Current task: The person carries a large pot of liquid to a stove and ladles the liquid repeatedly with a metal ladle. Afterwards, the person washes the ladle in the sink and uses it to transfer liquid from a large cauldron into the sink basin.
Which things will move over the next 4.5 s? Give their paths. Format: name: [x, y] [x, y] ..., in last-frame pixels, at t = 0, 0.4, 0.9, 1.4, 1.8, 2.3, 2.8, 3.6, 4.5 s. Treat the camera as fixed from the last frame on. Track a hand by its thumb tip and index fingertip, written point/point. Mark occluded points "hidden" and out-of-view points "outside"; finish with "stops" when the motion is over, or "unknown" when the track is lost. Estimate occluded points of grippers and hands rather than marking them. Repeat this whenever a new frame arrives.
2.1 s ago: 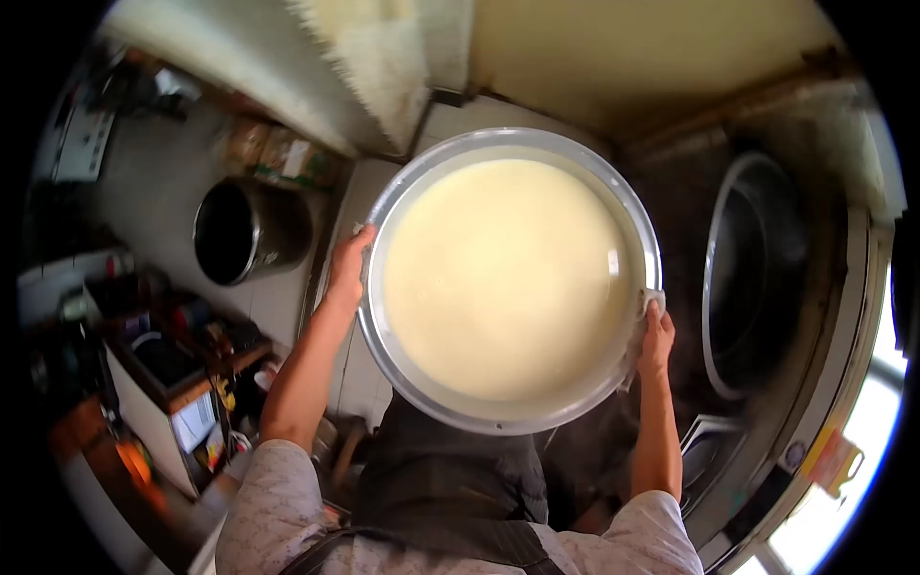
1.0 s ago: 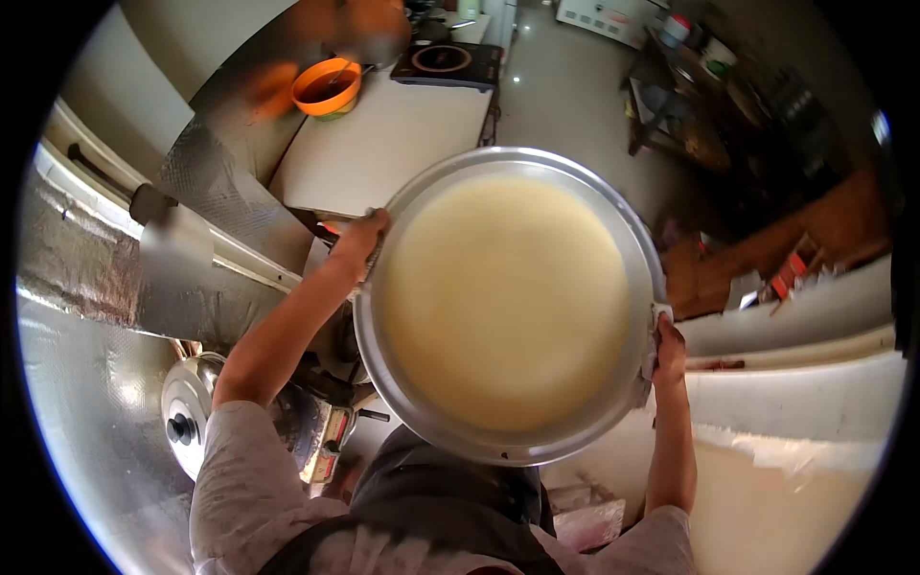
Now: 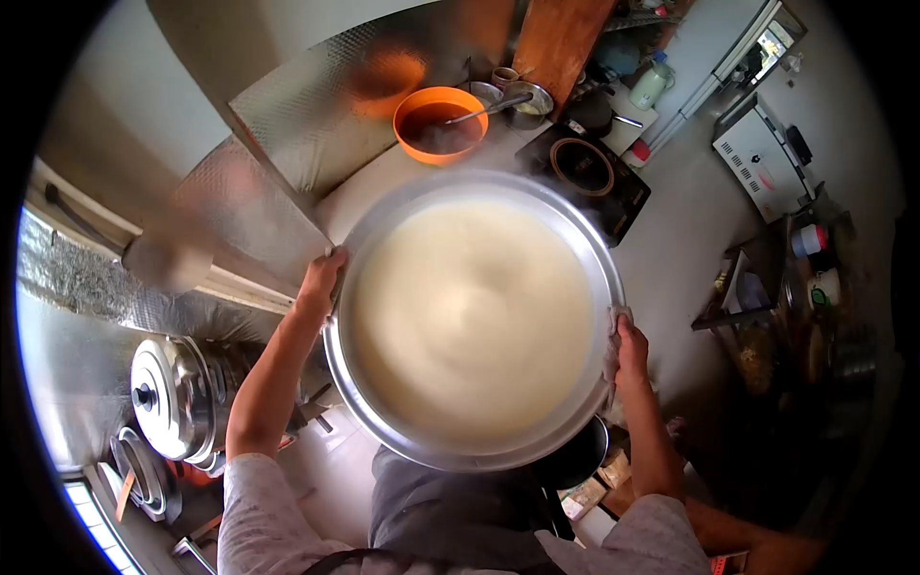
large aluminium basin: [474, 321] [485, 289] [479, 289] [450, 312] [450, 312] hidden hidden hidden hidden
stained grey-brown rag: [335, 283] [344, 248] [331, 248] [263, 485] [162, 485] hidden hidden hidden hidden
pale pinkish-white cloth: [614, 338] [613, 325] [627, 330] [479, 463] [207, 425] [145, 404] stops
left hand: [344, 251]/[350, 261] [356, 216]/[361, 228] [326, 222]/[340, 231] [254, 484]/[255, 462] [163, 493]/[154, 470] [191, 531]/[185, 520] unknown
right hand: [623, 314]/[613, 317] [624, 297]/[613, 303] [642, 315]/[623, 308] [488, 450]/[462, 442] [160, 456]/[157, 438] [134, 446]/[126, 439] outside outside outside

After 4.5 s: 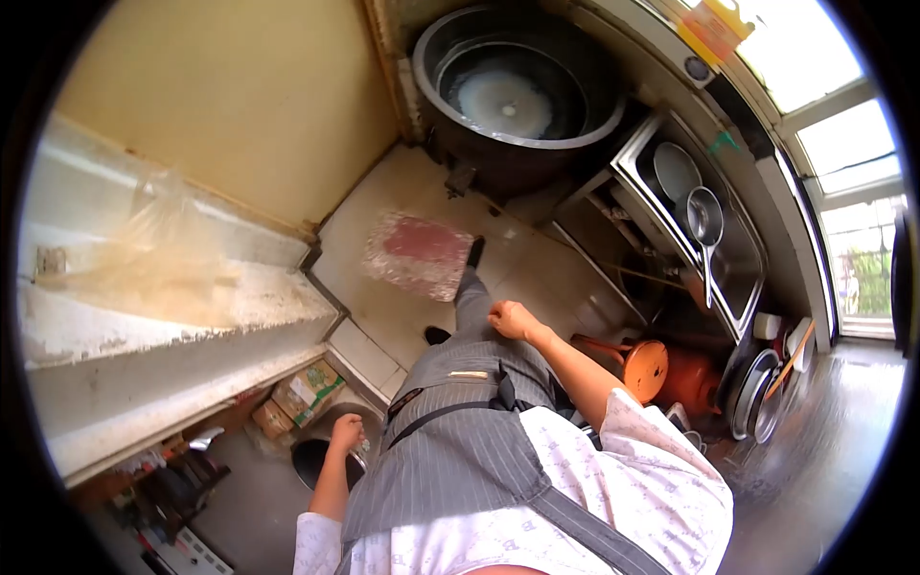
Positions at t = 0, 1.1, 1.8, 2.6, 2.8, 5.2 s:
long-handled metal ladle: [704, 221] [701, 218] [698, 179] [719, 179] [744, 203] [733, 268]
left hand: [361, 422]/[364, 422] [515, 296]/[513, 297] [549, 239]/[546, 239] [568, 217]/[566, 221] [554, 216]/[552, 219] unknown
right hand: [491, 317]/[492, 315] [708, 279]/[713, 277] [704, 211]/[703, 217] [726, 221]/[723, 228] [748, 241]/[745, 250] [737, 281]/[735, 283]

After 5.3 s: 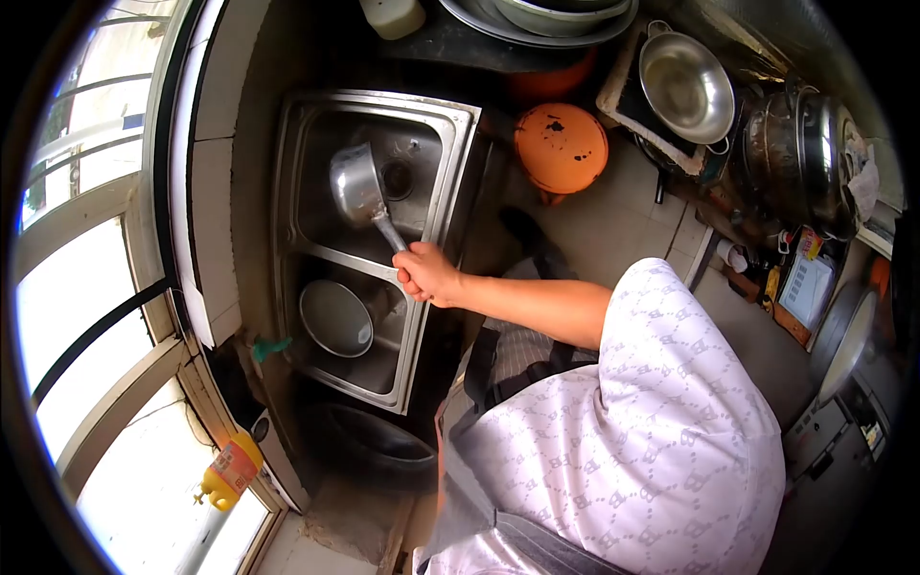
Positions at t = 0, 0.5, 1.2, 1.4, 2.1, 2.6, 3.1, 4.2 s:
long-handled metal ladle: [359, 188] [351, 201] [309, 280] [315, 301] [336, 313] [336, 299] [374, 210] [377, 163]
right hand: [397, 261]/[403, 265] [396, 272]/[404, 276] [376, 348]/[380, 330] [369, 357]/[363, 343] [368, 357]/[359, 348] [385, 366]/[387, 350] [406, 269]/[419, 261] [404, 222]/[400, 206]

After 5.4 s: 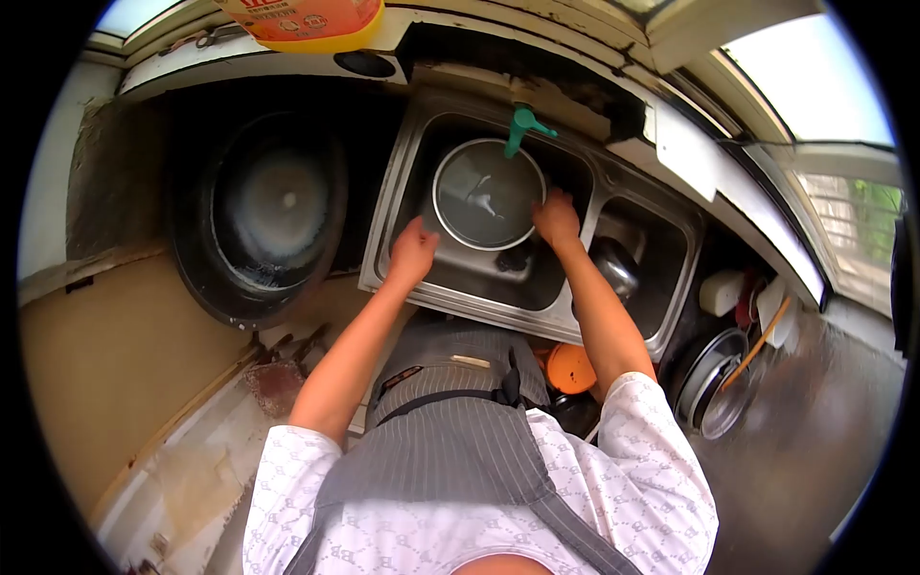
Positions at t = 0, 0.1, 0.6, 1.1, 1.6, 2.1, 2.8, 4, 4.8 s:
long-handled metal ladle: [612, 269] [612, 269] [612, 269] [609, 270] [644, 273] [473, 204] [284, 367] outside outside
left hand: [432, 234]/[425, 219] [437, 225]/[425, 208] [449, 221]/[443, 213] [478, 278]/[481, 272] [432, 343]/[436, 334] [395, 387]/[397, 373] [419, 440]/[420, 423] [500, 502]/[495, 498] [480, 500]/[482, 493]
right hand: [536, 200]/[552, 191] [532, 194]/[543, 184] [554, 215]/[559, 212] [608, 343]/[619, 334] [612, 371]/[625, 367] [483, 369]/[486, 370] [389, 456]/[386, 449] outside outside

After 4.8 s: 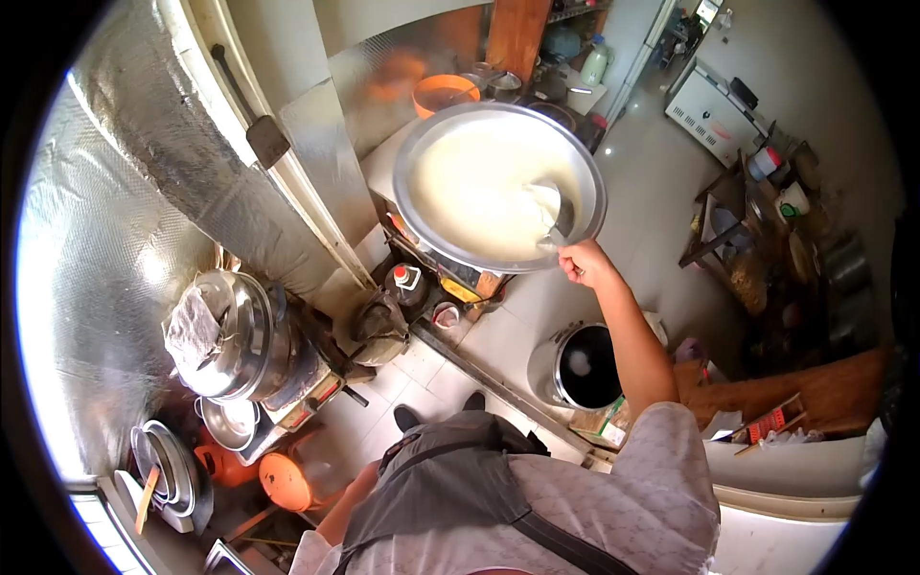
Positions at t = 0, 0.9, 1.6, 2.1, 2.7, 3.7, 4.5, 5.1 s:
long-handled metal ladle: [546, 213] [565, 138] [554, 121] [563, 178] [555, 201] [581, 56] [550, 167] [546, 198]
left hand: [388, 475]/[387, 469] [368, 473]/[365, 468] [414, 467]/[411, 461] [431, 475]/[428, 468] [424, 479]/[427, 468] [425, 472]/[421, 466] [432, 474]/[427, 468] [433, 476]/[428, 471]
right hand: [558, 250]/[563, 258] [591, 196]/[589, 206] [594, 190]/[604, 193] [601, 230]/[608, 226] [586, 231]/[587, 241] [621, 127]/[626, 137] [594, 214]/[600, 211] [576, 227]/[576, 235]

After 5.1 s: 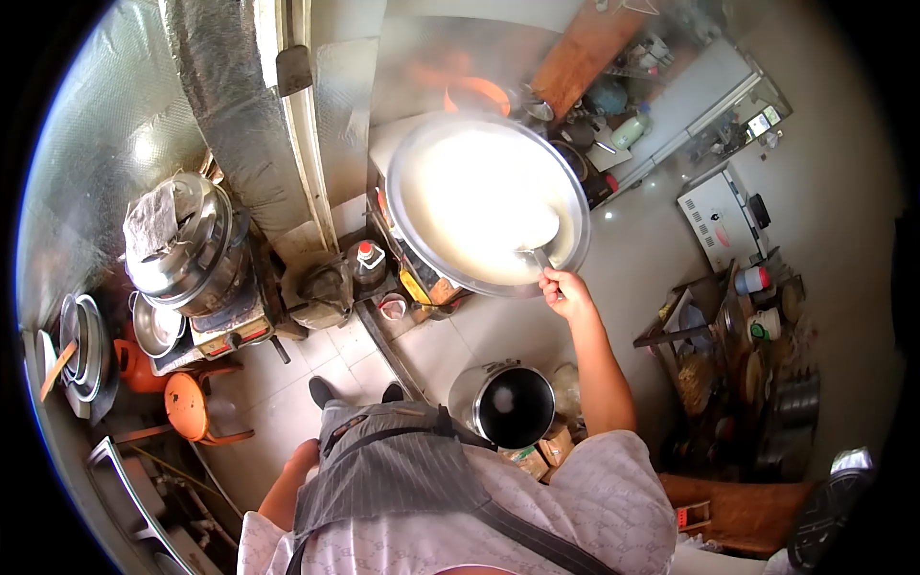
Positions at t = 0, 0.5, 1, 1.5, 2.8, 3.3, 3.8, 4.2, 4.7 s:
long-handled metal ladle: [529, 230] [566, 198] [615, 133] [565, 124] [529, 233] [572, 187] [618, 116] [574, 125] [548, 191]
right hand: [546, 268]/[543, 276] [583, 251]/[580, 259] [630, 199]/[629, 209] [584, 205]/[588, 212] [554, 271]/[548, 280] [595, 245]/[588, 254] [633, 188]/[630, 196] [592, 203]/[594, 207] [571, 254]/[579, 251]

